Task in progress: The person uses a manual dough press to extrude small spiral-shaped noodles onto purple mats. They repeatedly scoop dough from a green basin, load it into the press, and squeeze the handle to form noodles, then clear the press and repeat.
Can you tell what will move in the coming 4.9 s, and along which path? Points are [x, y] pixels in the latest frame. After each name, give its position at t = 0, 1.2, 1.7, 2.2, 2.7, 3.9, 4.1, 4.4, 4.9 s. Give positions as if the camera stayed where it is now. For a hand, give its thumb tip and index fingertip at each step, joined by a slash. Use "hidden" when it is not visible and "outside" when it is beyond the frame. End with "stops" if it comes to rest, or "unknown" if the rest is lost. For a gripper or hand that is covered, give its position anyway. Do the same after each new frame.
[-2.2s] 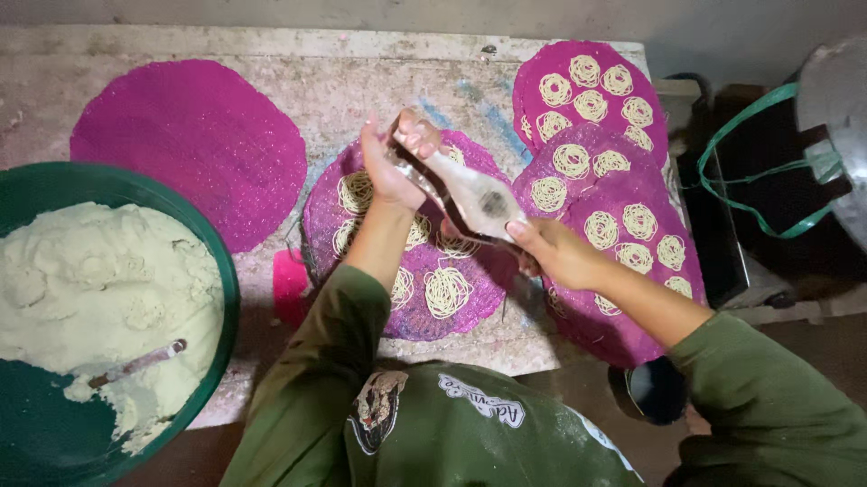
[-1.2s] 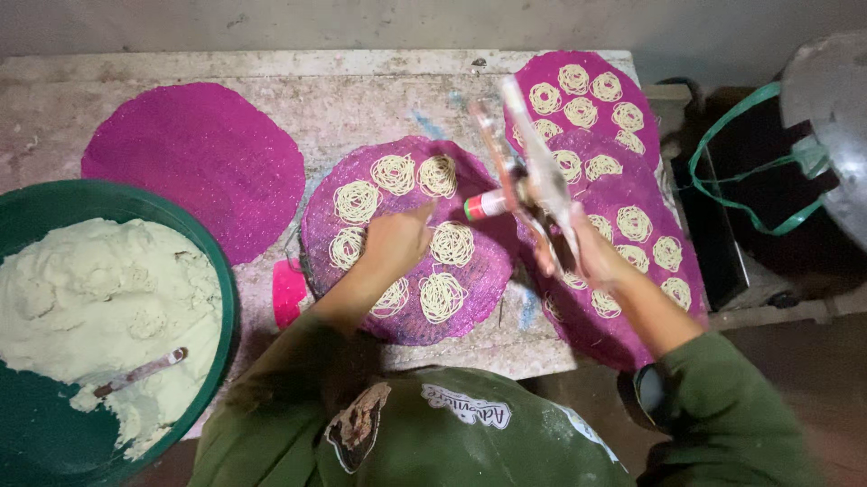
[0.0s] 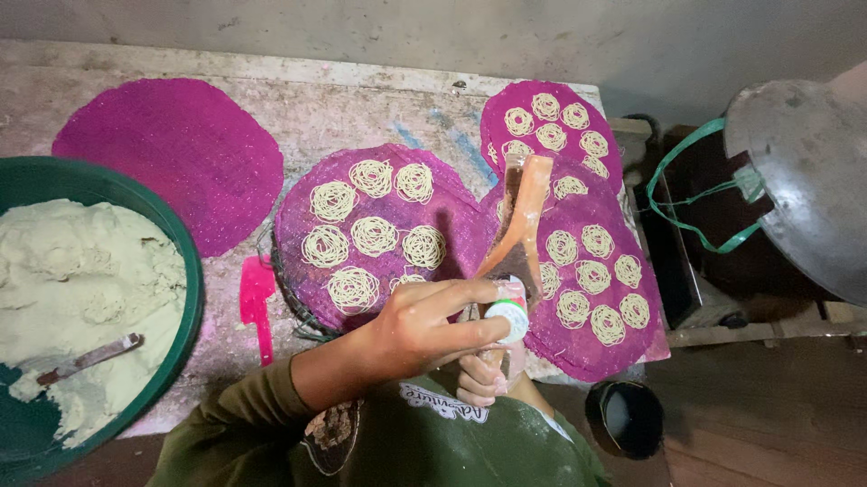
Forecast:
wooden dough press: [512, 271] [506, 264] [509, 261] [491, 197] [476, 184] [500, 156] [513, 170] [493, 245] [492, 234]
left hand: [488, 335]/[498, 323] [490, 314]/[496, 297] [498, 296]/[490, 269] [406, 88]/[432, 109] [393, 96]/[410, 117] [454, 165]/[455, 141] [451, 168]/[448, 141] [412, 157]/[435, 175] [398, 165]/[426, 192]
right hand: [502, 305]/[497, 359] [495, 303]/[492, 347] [523, 288]/[496, 327] [535, 198]/[525, 242] [509, 178]/[518, 215] [531, 170]/[527, 196] [548, 190]/[539, 217] [541, 247]/[546, 289] [534, 249]/[537, 261]

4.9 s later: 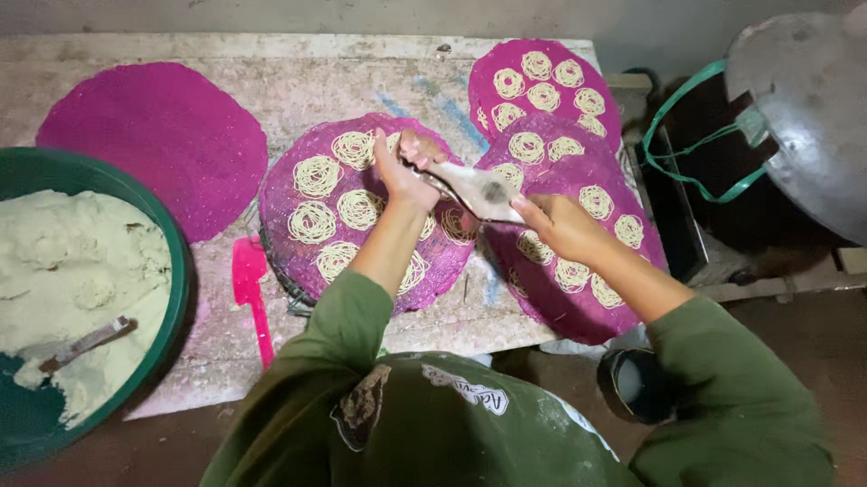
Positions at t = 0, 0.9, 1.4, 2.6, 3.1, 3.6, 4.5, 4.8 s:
wooden dough press: [480, 195] [499, 184] [558, 211] [456, 335] stops
round purple mesh mat: [368, 214] [368, 214] [368, 214] [373, 215] [374, 217] [402, 179] [462, 106] [460, 109]
left hand: [372, 124]/[402, 150] [456, 170]/[473, 194] [427, 192]/[419, 161] [258, 197]/[247, 177] [259, 185]/[252, 183] [290, 128]/[281, 127] [380, 22]/[373, 6] [262, 128]/[244, 92]
right hand: [516, 201]/[524, 216] [554, 203]/[540, 218] [589, 259]/[565, 271] [452, 176]/[452, 173] [450, 181]/[463, 182] [497, 142]/[503, 151] [557, 56]/[555, 40] [491, 243]/[489, 230]

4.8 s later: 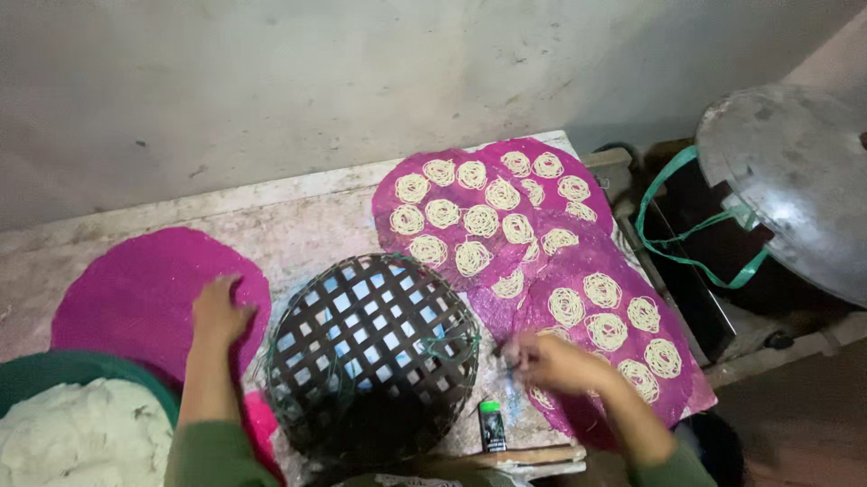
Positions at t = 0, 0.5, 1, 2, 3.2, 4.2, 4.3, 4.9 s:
wooden dough press: [504, 460] [487, 461] [547, 464] [576, 419] outside outside outside outside
round purple mesh mat: [160, 304] [156, 317] [146, 319] [350, 341] [333, 348] stops
left hand: [264, 292]/[244, 261] [246, 361]/[236, 340] [229, 367]/[210, 360] [434, 389]/[419, 378] outside outside outside outside
right hand: [513, 382]/[507, 364] outside/[525, 484] outside outside/[578, 473] outside outside outside outside

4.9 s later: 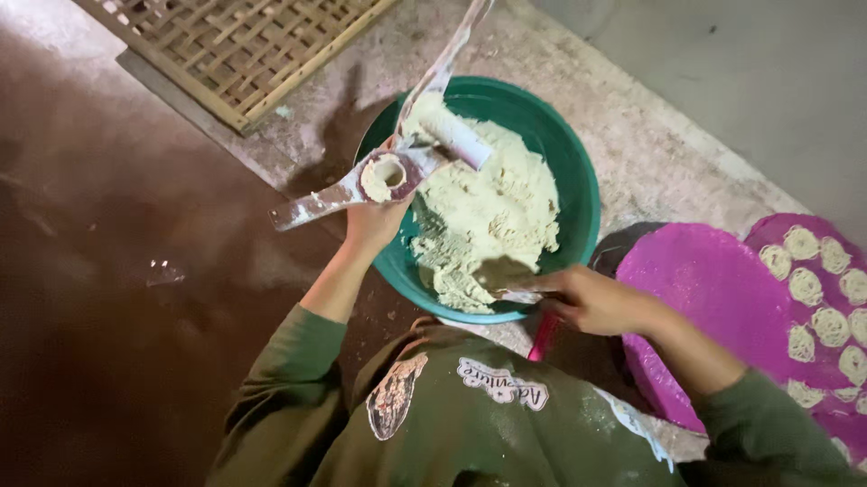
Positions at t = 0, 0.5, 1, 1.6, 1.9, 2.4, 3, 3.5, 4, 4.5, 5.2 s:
wooden dough press: [413, 156] [481, 218] [461, 177] [465, 155] [490, 212] [480, 213] [470, 207] [456, 203] [424, 169] [468, 184] [755, 399]
metal dough spatula: [518, 294] [528, 219] [490, 186] [516, 229] [531, 216] [511, 223] [507, 218] [510, 208] [464, 186] [490, 270] [490, 270]
left hand: [420, 178]/[401, 139] [488, 238]/[490, 194] [459, 198]/[439, 150] [462, 189]/[446, 126] [500, 230]/[496, 172] [483, 237]/[489, 185] [478, 229]/[482, 193] [459, 217]/[466, 175] [436, 183]/[423, 143] [459, 228]/[466, 214] [716, 413]/[740, 376]
right hand: [550, 308]/[508, 284] [569, 230]/[552, 218] [541, 234]/[527, 196] [546, 255]/[533, 224] [556, 235]/[553, 229] [554, 246]/[548, 232] [557, 244]/[548, 226] [597, 229]/[569, 220] [508, 228]/[498, 200] [537, 229]/[537, 175] [818, 466]/outside

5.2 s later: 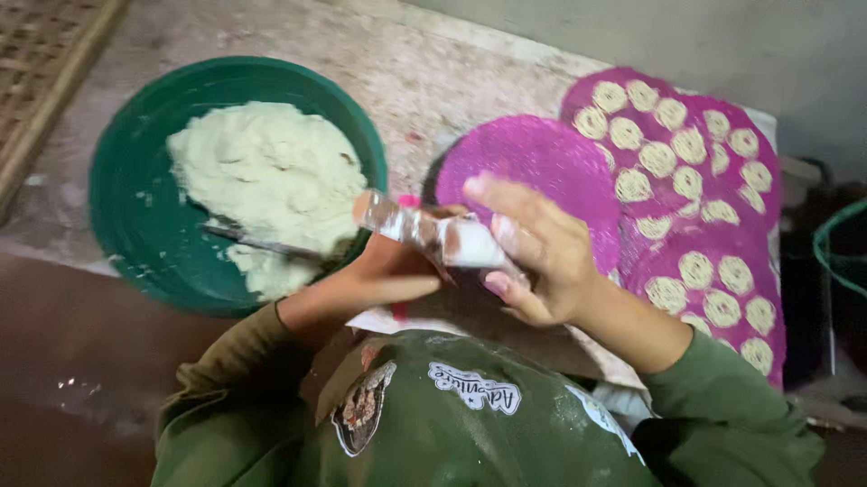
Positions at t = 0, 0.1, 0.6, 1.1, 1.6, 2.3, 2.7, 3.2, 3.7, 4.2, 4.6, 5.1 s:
wooden dough press: [454, 243] [494, 233] [579, 243] [529, 207] [534, 202] [535, 191] [546, 187] [506, 139] [509, 136] [525, 126] [544, 120] [540, 95]
left hand: [459, 271]/[473, 229] [493, 267]/[500, 232] [484, 157]/[524, 132] [438, 135]/[454, 135] [440, 123]/[459, 129] [469, 193]/[477, 182] [459, 140]/[480, 132] [408, 78]/[434, 87] [412, 72]/[436, 84] [450, 84]/[474, 102] [465, 143]/[456, 125] [454, 20]/[477, 37]
right hand: [496, 278]/[497, 228] [552, 287]/[532, 216] [632, 257]/[586, 287] [571, 226]/[567, 266] [570, 222]/[573, 258] [569, 217]/[557, 232] [586, 202]/[565, 235] [544, 149]/[545, 188] [546, 147]/[550, 187] [564, 137]/[559, 165] [575, 139]/[571, 163] [576, 110]/[573, 146]

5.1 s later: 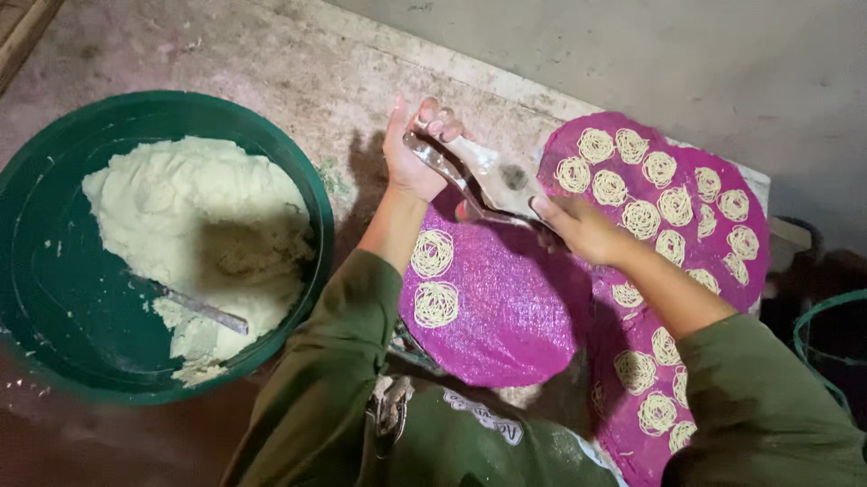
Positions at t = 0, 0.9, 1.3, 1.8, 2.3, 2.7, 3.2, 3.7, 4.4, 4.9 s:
wooden dough press: [494, 183] [504, 174] [523, 168] [545, 186] [540, 185] [548, 176] [576, 190] [626, 202] [532, 395] outside
left hand: [396, 95]/[422, 117] [412, 92]/[436, 114] [462, 138]/[482, 157] [479, 121]/[501, 121] [473, 89]/[486, 120] [485, 88]/[493, 109] [504, 116]/[538, 149] [531, 206]/[538, 174] [556, 436]/[597, 371] outside/[350, 475]
right hand: [536, 201]/[533, 232] [541, 193]/[544, 218] [556, 191]/[553, 219] [582, 212]/[569, 240] [570, 208]/[565, 216] [574, 198]/[570, 205] [608, 218]/[602, 236] [643, 243]/[620, 247] [564, 432]/[592, 410] outside/[401, 470]

